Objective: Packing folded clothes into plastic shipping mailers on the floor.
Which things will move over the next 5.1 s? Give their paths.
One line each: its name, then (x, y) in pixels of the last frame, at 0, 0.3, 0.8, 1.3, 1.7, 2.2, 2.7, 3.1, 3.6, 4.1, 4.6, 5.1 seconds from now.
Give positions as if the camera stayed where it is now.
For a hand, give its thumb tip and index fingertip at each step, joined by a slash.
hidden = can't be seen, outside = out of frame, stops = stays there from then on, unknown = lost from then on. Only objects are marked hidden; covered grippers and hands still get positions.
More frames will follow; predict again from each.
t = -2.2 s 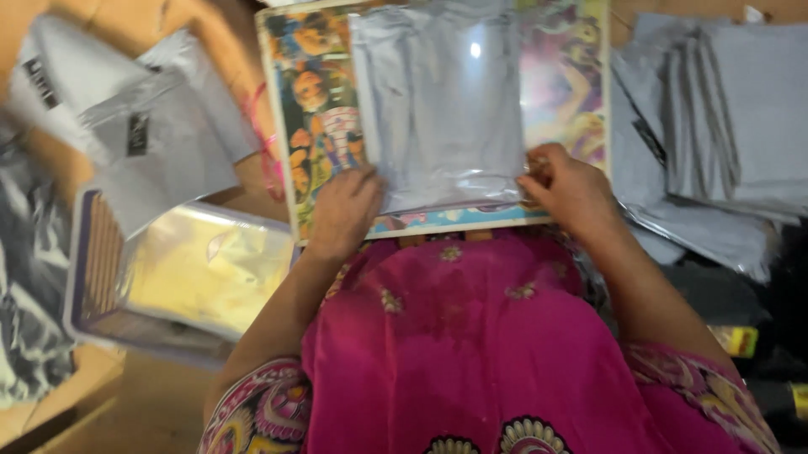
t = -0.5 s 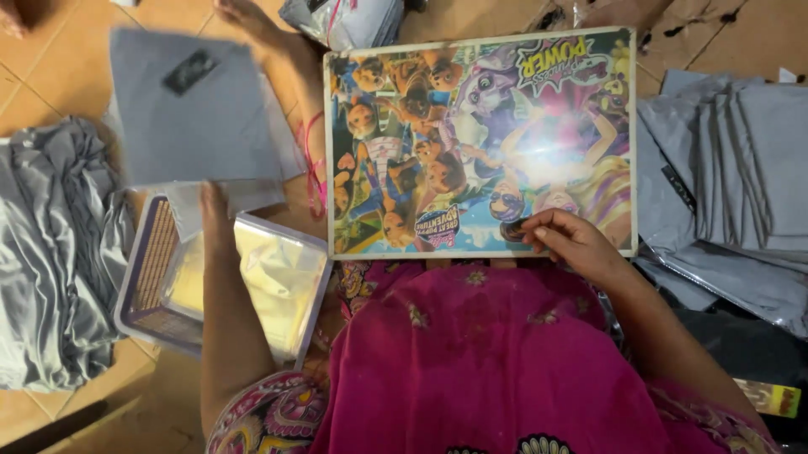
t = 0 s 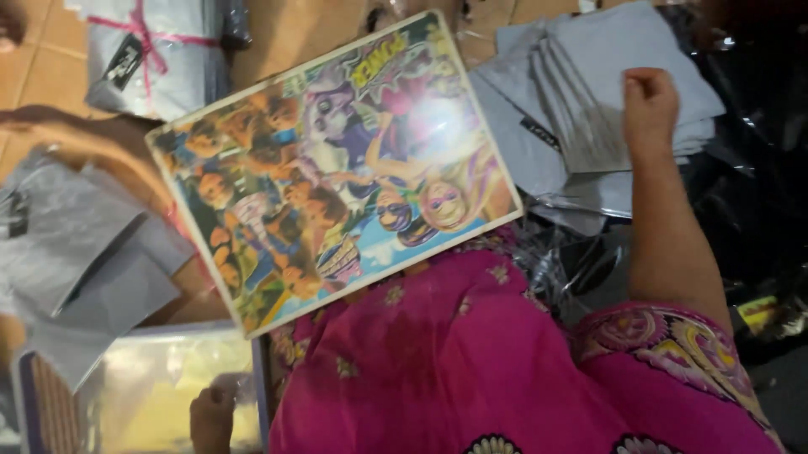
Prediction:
folded grey garment: (638, 76) (638, 76) (638, 76) (638, 76) (638, 97) (623, 95) (618, 89) (628, 80) (488, 85) (364, 185) (371, 182) (419, 172)
clear plastic bag: hidden hidden (99, 290) (311, 167) (310, 171) (302, 176) (308, 183) (309, 176) (299, 196) (285, 203) (272, 210) (276, 210)
right hand: (632, 81)/(629, 74) (680, 99)/(710, 88) (700, 98)/(699, 106) (736, 94)/(785, 87) (688, 156)/(720, 140) (683, 111)/(702, 121) (676, 109)/(681, 102) (688, 106)/(693, 84) (574, 117)/(576, 80) (430, 190)/(424, 169) (398, 205)/(388, 182) (448, 186)/(435, 167)

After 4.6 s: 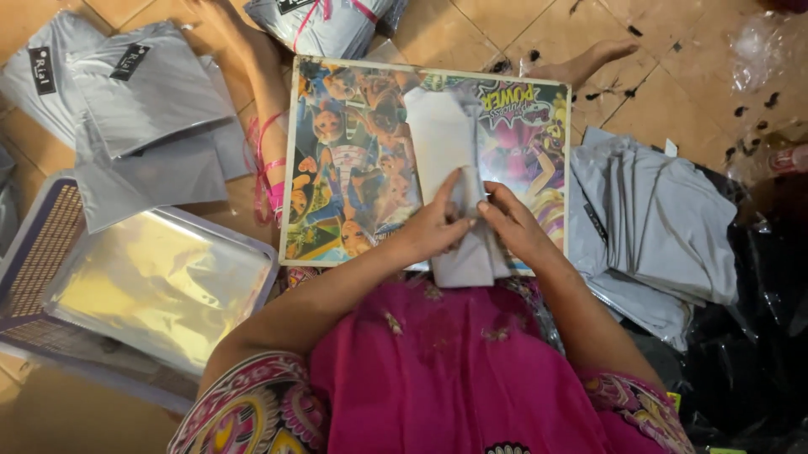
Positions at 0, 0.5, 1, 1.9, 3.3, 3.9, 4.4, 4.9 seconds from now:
folded grey garment: (452, 183) (493, 195) (530, 269) (499, 227) (447, 190) (449, 188) (445, 189) (439, 190)
clear plastic bag: (379, 158) (377, 161) (390, 146) (377, 140) (408, 130) (440, 128) (446, 124) (428, 108)
left hand: (470, 223)/(457, 173) (437, 226)/(435, 216) (429, 202)/(423, 202) (428, 177)/(421, 176) (405, 213)/(407, 212) (395, 216)/(386, 194) (387, 217)/(392, 205) (397, 222)/(395, 208)
right hand: (480, 207)/(478, 186) (526, 213)/(520, 194) (575, 281)/(559, 269) (529, 229)/(519, 216) (489, 204)/(485, 185) (510, 208)/(516, 189) (430, 200)/(424, 173) (378, 168)/(380, 129)

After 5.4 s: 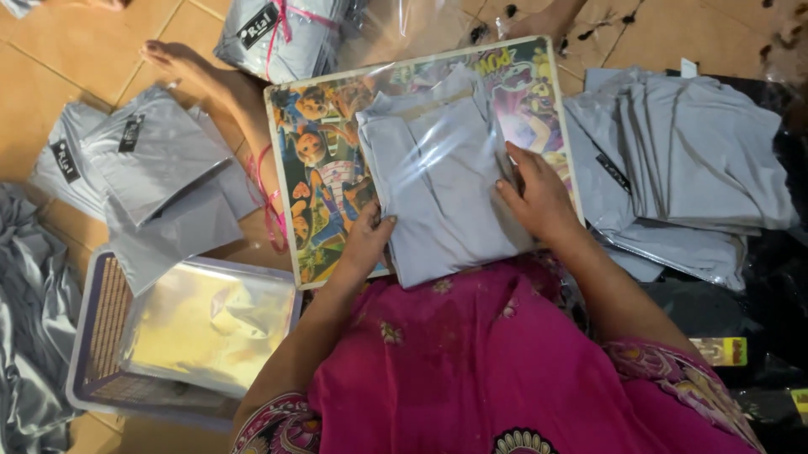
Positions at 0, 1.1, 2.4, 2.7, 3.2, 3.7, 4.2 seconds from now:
folded grey garment: (442, 180) (436, 194) (415, 134) (408, 123) (411, 120) stops
clear plastic bag: (423, 113) (425, 135) (416, 138) (414, 130) (417, 127) (419, 130) (418, 123)
left hand: (394, 217)/(392, 200) (371, 228)/(378, 236) (380, 232)/(394, 220) (394, 217)/(410, 205) (397, 216)/(412, 203) stops
right hand: (499, 182)/(505, 149) (501, 208)/(496, 214) (467, 207)/(459, 193) (433, 228)/(432, 219) (426, 238)/(423, 225) (456, 244)/(455, 231) (428, 241)/(428, 229)

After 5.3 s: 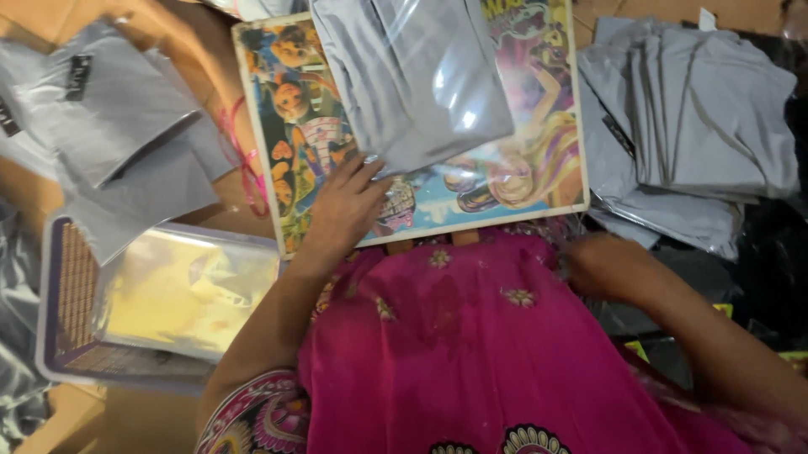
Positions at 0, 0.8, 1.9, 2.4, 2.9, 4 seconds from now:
folded grey garment: (414, 78) (415, 98) (433, 136) (396, 59) (391, 108) (386, 101)
clear plastic bag: (417, 83) (415, 102) (432, 112) (396, 65) (391, 110) (387, 104)
left hand: (385, 192)/(392, 180) (374, 248)/(380, 212) outside/(262, 7) (326, 156)/(336, 160) (358, 185)/(358, 192) (368, 227)/(352, 191)
right hand: (564, 275)/(566, 265) (507, 206)/(493, 198) outside (534, 98)/(529, 101) (488, 146)/(493, 146) (483, 150)/(483, 153)

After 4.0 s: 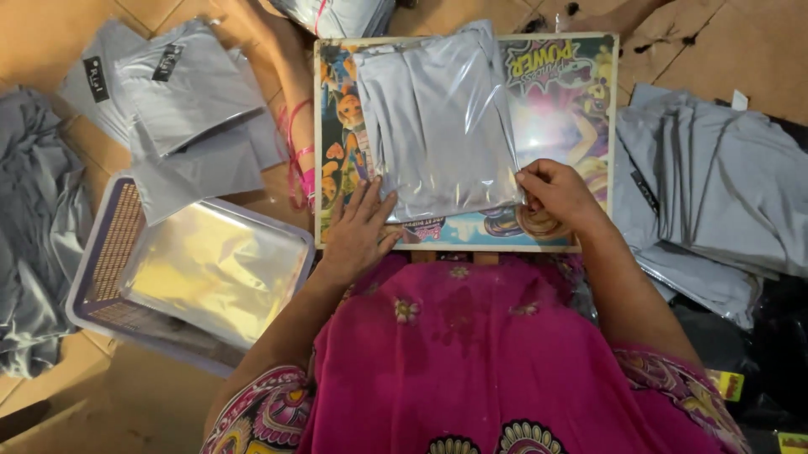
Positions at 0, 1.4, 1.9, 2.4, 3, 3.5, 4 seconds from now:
folded grey garment: (437, 124) (245, 99) stops
clear plastic bag: (437, 126) (245, 99) stops
folded grey garment: (755, 189) (755, 189) (755, 190) (767, 189) (778, 187) (792, 129) (477, 147)
clear plastic bag: hidden hidden hidden (308, 196) (427, 119) (458, 116) (407, 124)
left hand: (403, 231)/(395, 194) (288, 266)/(281, 275) unknown
right hand: (522, 178)/(521, 182) outside outside outside outside outside (552, 194)/(546, 178)

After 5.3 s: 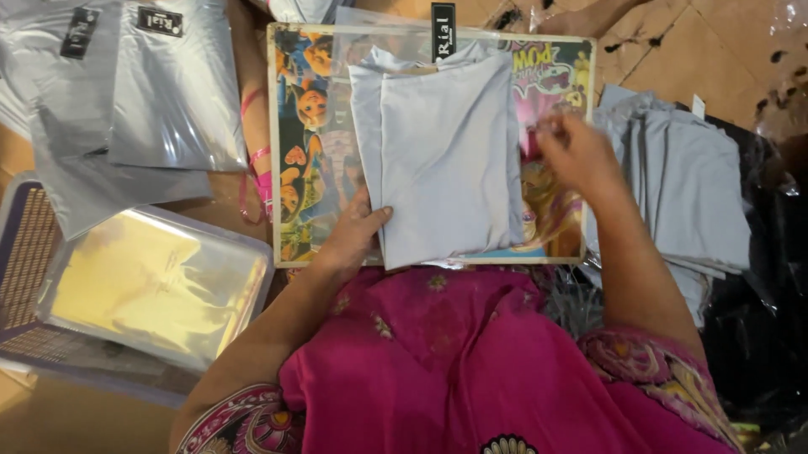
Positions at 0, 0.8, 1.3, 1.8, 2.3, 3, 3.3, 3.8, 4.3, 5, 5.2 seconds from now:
folded grey garment: (439, 158) (462, 160) (472, 153) (568, 180) (570, 249) (529, 220) (510, 242) (502, 230) (480, 202) (464, 181) (463, 176)
clear plastic bag: (360, 139) (360, 139) (360, 139) (392, 135) (392, 132) (374, 127) (382, 121) (375, 114) (383, 122) (384, 127) (380, 120)
left hand: (390, 210)/(386, 179) (443, 225)/(432, 162) (459, 200)/(473, 170) (430, 206)/(434, 171) (419, 216)/(416, 195) (421, 188)/(418, 190) (409, 159)/(406, 155) (431, 158)/(426, 156) (468, 194)/(468, 179) (426, 201)/(427, 199) (415, 197)/(421, 206)
right hand: (538, 137)/(544, 129) (498, 197)/(503, 163) (508, 175)/(504, 160) (609, 203)/(597, 189) (629, 262)/(612, 251) (570, 226)/(553, 212) (547, 239)/(529, 231) (522, 224)/(513, 218) (514, 207)/(503, 194) (495, 194)/(488, 183) (496, 189)/(492, 178)

